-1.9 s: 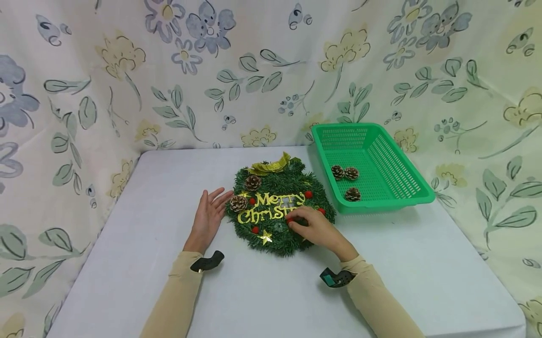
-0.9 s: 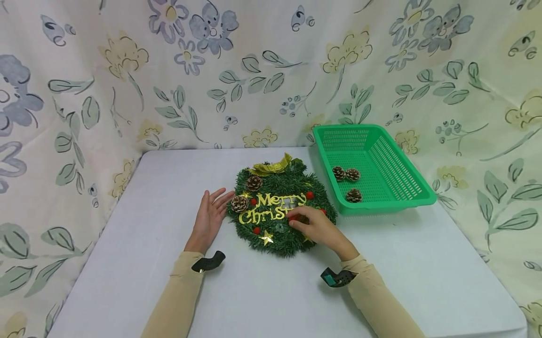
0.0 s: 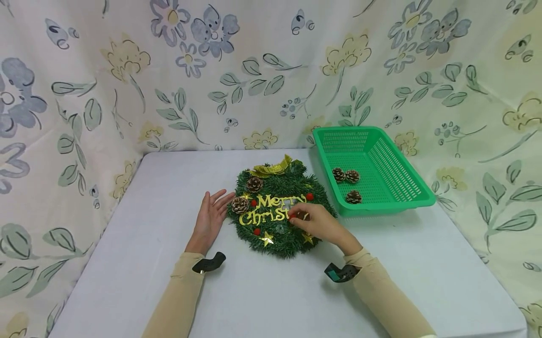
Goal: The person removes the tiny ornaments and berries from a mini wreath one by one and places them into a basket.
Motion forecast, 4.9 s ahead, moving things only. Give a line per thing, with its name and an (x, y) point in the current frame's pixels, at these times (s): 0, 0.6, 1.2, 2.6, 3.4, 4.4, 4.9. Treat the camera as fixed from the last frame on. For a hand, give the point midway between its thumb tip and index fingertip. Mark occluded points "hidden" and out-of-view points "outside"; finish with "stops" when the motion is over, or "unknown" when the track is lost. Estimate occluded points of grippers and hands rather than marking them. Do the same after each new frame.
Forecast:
small red berry ball: (292, 217) (296, 209) (302, 198) (324, 176) (336, 171) (347, 162) (351, 163)
right hand: (288, 220) (292, 213) (299, 202) (320, 179) (332, 170) (345, 163) (348, 164)

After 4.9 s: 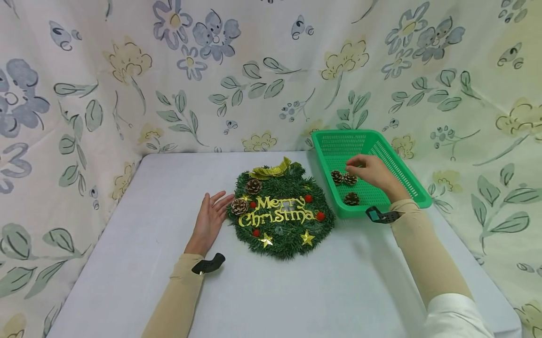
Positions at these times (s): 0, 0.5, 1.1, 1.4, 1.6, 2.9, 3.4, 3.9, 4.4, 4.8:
small red berry ball: (349, 165) (351, 169) hidden hidden hidden hidden hidden (347, 193) stops

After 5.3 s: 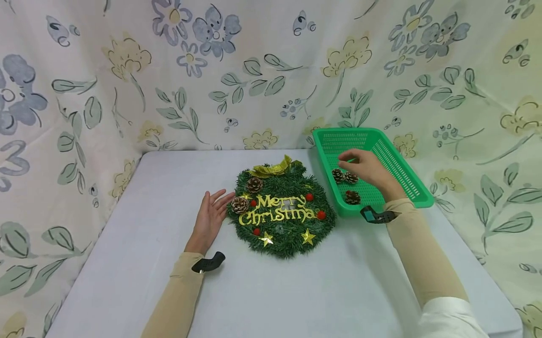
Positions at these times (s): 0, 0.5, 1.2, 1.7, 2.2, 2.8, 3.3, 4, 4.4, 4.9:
small red berry ball: (321, 215) (321, 215) (321, 215) (321, 215) (321, 215) hidden hidden hidden hidden (310, 209)
right hand: (339, 161) (332, 166) (323, 177) (317, 186) (311, 198) (307, 207) (309, 213) (318, 217) (315, 216) (305, 214)

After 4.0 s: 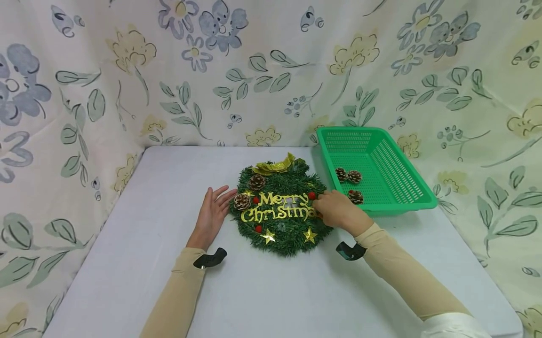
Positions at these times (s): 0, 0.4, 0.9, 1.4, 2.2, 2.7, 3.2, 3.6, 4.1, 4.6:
small red berry ball: hidden hidden (313, 208) (310, 203) (311, 200) (312, 198) (313, 194) (314, 190) (316, 186) (320, 180)
right hand: (321, 216) (318, 215) (308, 212) (306, 208) (309, 205) (310, 204) (309, 198) (310, 195) (312, 190) (316, 182)

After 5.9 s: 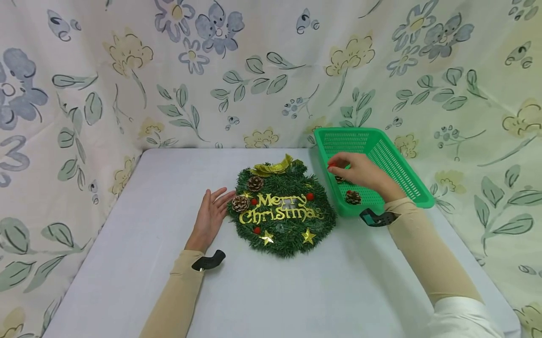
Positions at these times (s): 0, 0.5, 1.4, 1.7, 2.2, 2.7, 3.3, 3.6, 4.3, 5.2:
small red berry ball: (331, 166) (341, 161) (352, 156) (355, 158) (357, 161) hidden hidden hidden hidden (354, 188)
right hand: (328, 168) (338, 163) (350, 157) (352, 158) (353, 162) (351, 165) (349, 168) (348, 169) (348, 170) (346, 163)

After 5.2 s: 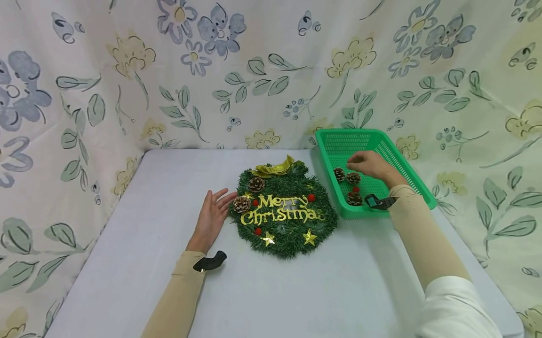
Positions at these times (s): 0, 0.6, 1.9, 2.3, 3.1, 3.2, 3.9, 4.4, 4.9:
right hand: (348, 164) (341, 159) (320, 160) (315, 165) (307, 175) (305, 177) (302, 183) (301, 188) (301, 193)

